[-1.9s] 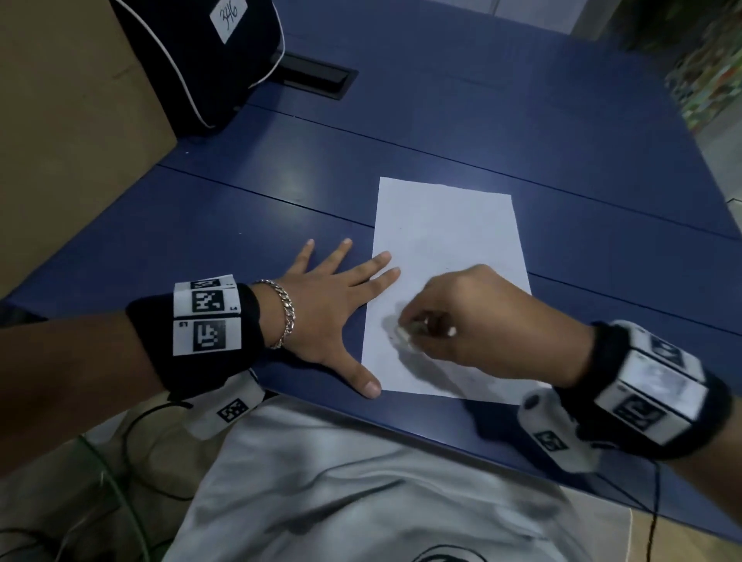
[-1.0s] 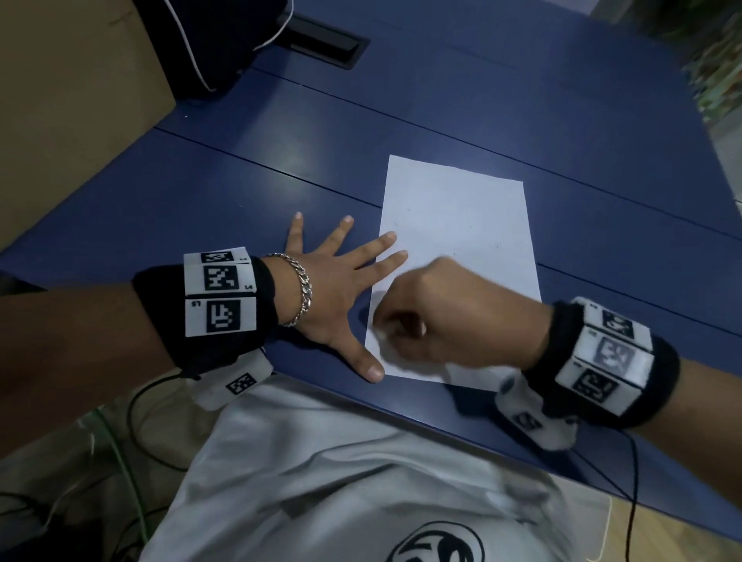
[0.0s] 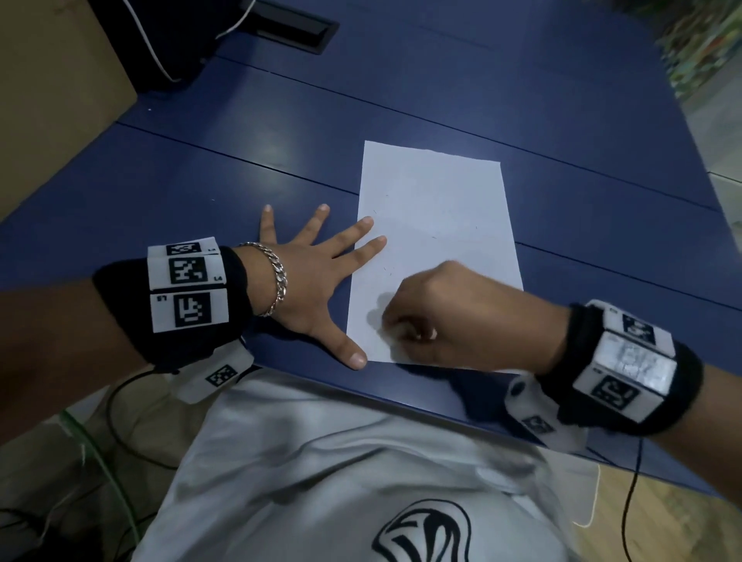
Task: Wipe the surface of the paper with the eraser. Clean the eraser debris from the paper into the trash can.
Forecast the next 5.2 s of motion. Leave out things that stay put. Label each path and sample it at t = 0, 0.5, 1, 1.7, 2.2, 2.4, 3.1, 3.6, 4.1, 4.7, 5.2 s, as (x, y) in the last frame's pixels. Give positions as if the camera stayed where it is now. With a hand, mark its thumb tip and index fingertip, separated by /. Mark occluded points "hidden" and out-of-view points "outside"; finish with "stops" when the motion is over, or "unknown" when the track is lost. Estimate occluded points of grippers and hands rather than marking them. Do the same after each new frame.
white sheet of paper: (438, 253) (438, 253) (438, 253) (438, 253) (438, 253) (438, 253) (431, 280) (436, 342) (457, 549) (532, 525) (542, 473)
small white eraser: (395, 329) (482, 300) (529, 302) (607, 304) (608, 368) stops
left hand: (364, 371)/(380, 242) (367, 340)/(374, 202) (363, 368)/(383, 233) (387, 205)/(386, 152) (439, 157)/(425, 142) (435, 156)/(425, 134) (420, 190)/(418, 165) (394, 242)/(390, 214) (337, 523)/(374, 487) (452, 506)/(474, 500) (508, 455)/(524, 462)
right hand: (409, 345)/(418, 345) (485, 310)/(471, 305) (383, 320)/(404, 327) (609, 314)/(605, 306) (606, 374)/(608, 373) (592, 382)/(589, 349) (469, 428)/(438, 398) (529, 468)/(510, 449) outside outside/(619, 547) (592, 509)/(577, 500)

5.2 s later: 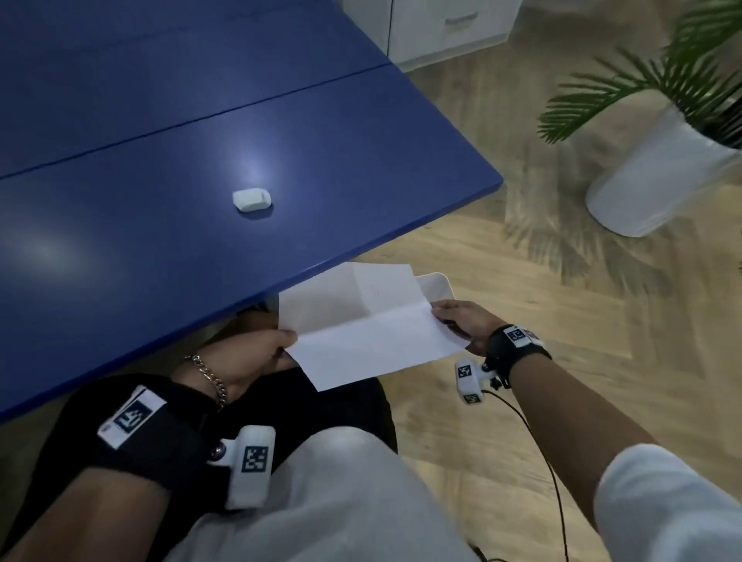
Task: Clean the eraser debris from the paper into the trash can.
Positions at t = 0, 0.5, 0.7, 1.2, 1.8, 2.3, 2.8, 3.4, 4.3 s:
white sheet of paper: (365, 322) (372, 301) (376, 306) (370, 311) (374, 323) (380, 322) (378, 331) (386, 332) (381, 325)
left hand: (297, 337)/(312, 330) (324, 307)/(322, 306) (328, 303)/(332, 305) (337, 317)/(345, 314) (337, 319)/(347, 312) (357, 298)/(355, 303) (342, 318)/(348, 306) (355, 310)/(354, 303) (336, 312)/(347, 302)
right hand: (434, 313)/(425, 315) (415, 291)/(407, 290) (358, 324)/(343, 304) (392, 297)/(395, 286) (442, 314)/(453, 310) (417, 342)/(414, 337) (426, 339)/(420, 341) (346, 287)/(334, 268) (428, 325)/(437, 332)

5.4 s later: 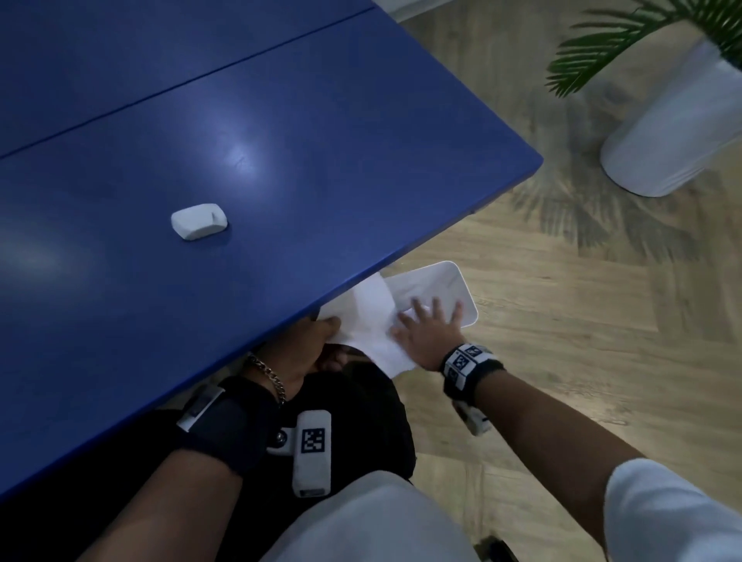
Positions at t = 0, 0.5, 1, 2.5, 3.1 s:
white sheet of paper: (369, 322) (373, 350) (412, 432) outside outside
left hand: (335, 320)/(340, 325) (338, 327)/(341, 329) (313, 432)/(340, 405) outside outside
right hand: (395, 324)/(399, 310) (424, 320)/(431, 298) (504, 379)/(482, 375) outside outside

